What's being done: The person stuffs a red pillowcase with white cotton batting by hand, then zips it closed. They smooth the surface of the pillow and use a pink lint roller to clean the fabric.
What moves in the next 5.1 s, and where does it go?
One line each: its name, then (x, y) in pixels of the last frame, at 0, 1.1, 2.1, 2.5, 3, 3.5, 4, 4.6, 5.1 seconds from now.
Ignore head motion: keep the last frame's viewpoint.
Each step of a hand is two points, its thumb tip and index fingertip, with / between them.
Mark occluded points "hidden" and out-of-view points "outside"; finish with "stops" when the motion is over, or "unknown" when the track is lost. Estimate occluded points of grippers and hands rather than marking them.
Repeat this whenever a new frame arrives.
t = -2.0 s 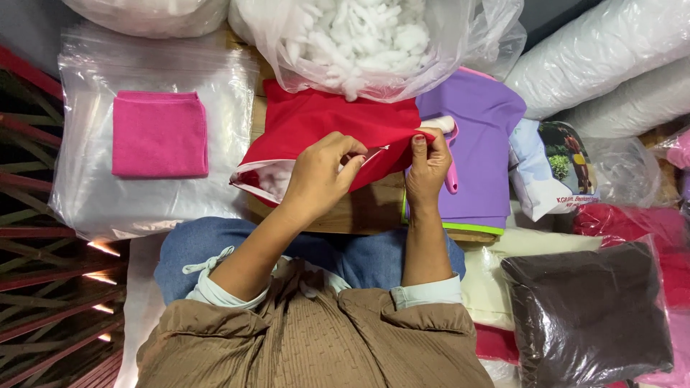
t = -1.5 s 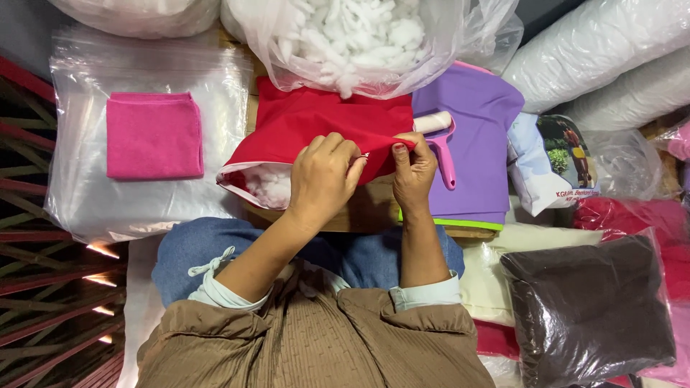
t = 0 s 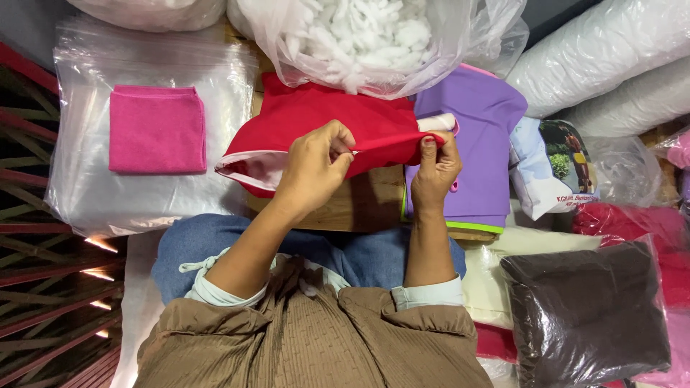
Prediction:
red pillow: (329, 129) (331, 162) (325, 156) (330, 161) (334, 167) (402, 295) (353, 208) (332, 171) (333, 160)
left hand: (347, 160)/(350, 149) (300, 136)/(283, 116) (318, 167)/(306, 141) (324, 166)/(313, 143) (325, 226)/(322, 186) (320, 245)/(336, 236) (283, 255)/(288, 250) (326, 196)/(316, 170) (331, 147)/(318, 122)
right hand: (429, 135)/(420, 141) (425, 144)/(412, 139) (331, 163)/(340, 139) (340, 189)/(344, 166) (360, 202)/(355, 194) (504, 251)/(515, 243) (422, 281)/(420, 260) (338, 189)/(348, 167) (341, 145)/(351, 125)

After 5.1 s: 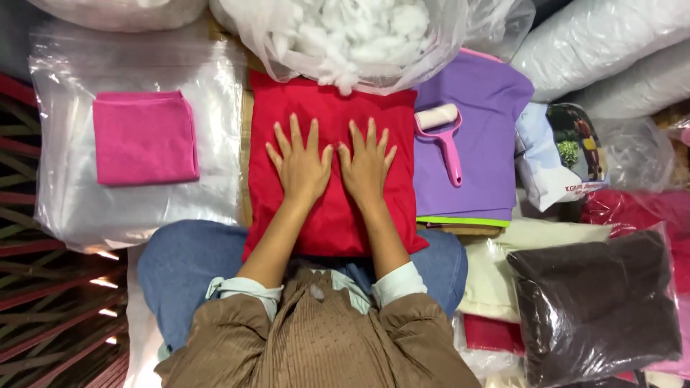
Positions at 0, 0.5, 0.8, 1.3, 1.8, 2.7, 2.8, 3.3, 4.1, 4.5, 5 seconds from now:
red pillow: (332, 165) (335, 175) (335, 176) (335, 168) (330, 174) (348, 210) (353, 234) (324, 182) (330, 176) (333, 179) (340, 165)
left hand: (330, 152)/(315, 126) (329, 132)/(314, 106) (325, 125)/(306, 100) (328, 160)/(321, 134) (317, 187)/(295, 160) (297, 209)/(312, 193) (296, 205)/(305, 186) (295, 266)/(294, 252) (330, 179)/(314, 149) (327, 153)/(309, 123) (335, 136)/(322, 106)
right hand: (340, 150)/(350, 128) (348, 132)/(363, 110) (350, 126)/(367, 105) (351, 163)/(364, 138) (346, 197)/(367, 169) (416, 225)/(405, 198) (414, 215)/(403, 200) (378, 258)/(366, 239) (334, 176)/(346, 148) (337, 149)/(346, 122) (352, 134)/(364, 111)

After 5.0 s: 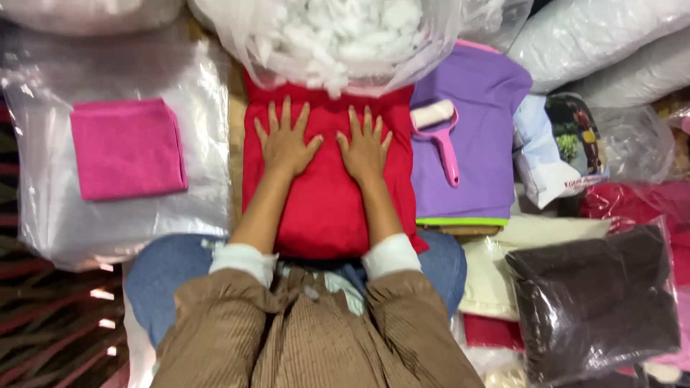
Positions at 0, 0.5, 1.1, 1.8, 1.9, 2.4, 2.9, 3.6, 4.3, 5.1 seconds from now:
red pillow: (328, 167) (328, 169) (324, 172) (328, 171) (325, 174) (329, 179) (332, 188) (368, 226) (326, 190) (318, 186)
left hand: (321, 138)/(306, 107) (320, 161)/(306, 134) (312, 205)/(300, 178) (320, 181)/(310, 154) (320, 175)/(305, 148) (319, 141)/(300, 111) (305, 148)/(265, 120) (299, 211)/(273, 156) (238, 229)/(240, 208) (318, 167)/(302, 137)
right hand: (338, 135)/(350, 110) (340, 157)/(350, 131) (332, 199)/(340, 174) (342, 173)/(350, 147) (342, 165)/(353, 141) (343, 135)/(359, 110) (354, 156)/(358, 155) (477, 180)/(491, 159) (430, 243)/(423, 220) (331, 169)/(345, 140)

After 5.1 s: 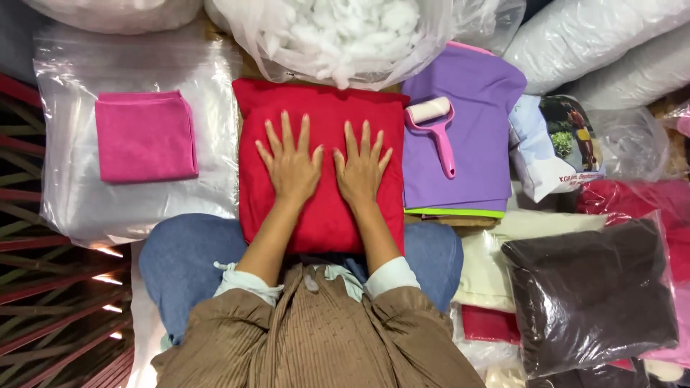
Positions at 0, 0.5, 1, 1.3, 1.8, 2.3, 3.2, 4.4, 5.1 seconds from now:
red pillow: (321, 167) (325, 160) (324, 168) (324, 166) (322, 163) (326, 151) (326, 161) (329, 143) (338, 147)
left hand: (322, 149)/(307, 119) (320, 131)/(309, 105) (310, 121)/(291, 98) (314, 133)/(300, 107) (317, 167)/(304, 141) (322, 200)/(313, 172) (325, 145)/(313, 119) (324, 176)/(315, 152) (322, 177)/(308, 149)
right hand: (334, 150)/(348, 123) (332, 133)/(342, 107) (350, 121)/(365, 103) (341, 131)/(354, 107) (338, 161)/(351, 136) (335, 193)/(344, 165) (338, 141)/(349, 115) (345, 173)/(351, 149) (340, 167)/(348, 140)

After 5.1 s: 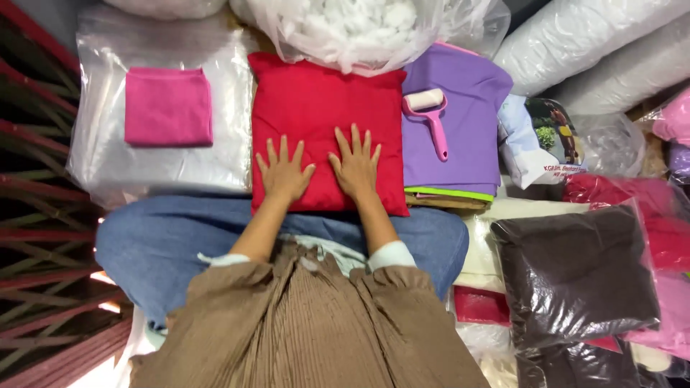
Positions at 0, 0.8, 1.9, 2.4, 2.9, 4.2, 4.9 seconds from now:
red pillow: (329, 137) (318, 141) (331, 133) (328, 132) (328, 132) (323, 155) (320, 152)
pink lint roller: (430, 116) (424, 105) (404, 164) (376, 169) (353, 175) (345, 96) (406, 91)
left hand: (314, 164)/(302, 139) (324, 140)/(315, 116) (315, 160)/(306, 136) (316, 163)/(307, 137) (313, 160)/(305, 136) (316, 162)/(308, 133) (303, 112)/(290, 93)
right hand: (331, 154)/(338, 130) (431, 128)/(439, 122) (423, 183)/(418, 169) (403, 187)/(394, 172) (385, 185)/(375, 172) (377, 119)/(371, 105) (418, 107)/(416, 95)

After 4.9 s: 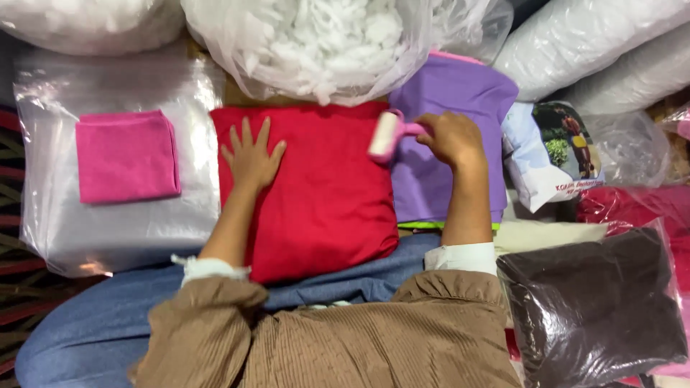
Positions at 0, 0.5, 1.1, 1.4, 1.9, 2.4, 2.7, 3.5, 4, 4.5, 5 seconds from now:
red pillow: (306, 189) (305, 189) (307, 163) (296, 169) (303, 165) (315, 178) (309, 181) (304, 193) (300, 194) (301, 195) (303, 173)
pink lint roller: (398, 131) (376, 136) (340, 180) (375, 188) (353, 226) (351, 230) (364, 189) (391, 160) (361, 128) (351, 141) (347, 166)
left hand: (284, 146)/(268, 124) (281, 129)/(269, 109) (301, 157)/(288, 135) (268, 197)/(252, 174) (284, 189)/(270, 163) (306, 221)/(302, 192) (279, 200)/(261, 176) (303, 202)/(286, 173) (276, 144)/(263, 123) (298, 158)/(291, 133) (303, 155)/(295, 129)
right hand: (413, 141)/(411, 125) (406, 149)/(402, 130) (374, 182)/(367, 164) (399, 194)/(392, 177) (392, 227)/(380, 210) (387, 228)/(374, 212) (396, 197)/(389, 178) (409, 168)/(406, 151) (391, 139)/(388, 121) (385, 150)/(383, 131) (376, 171)/(373, 153)

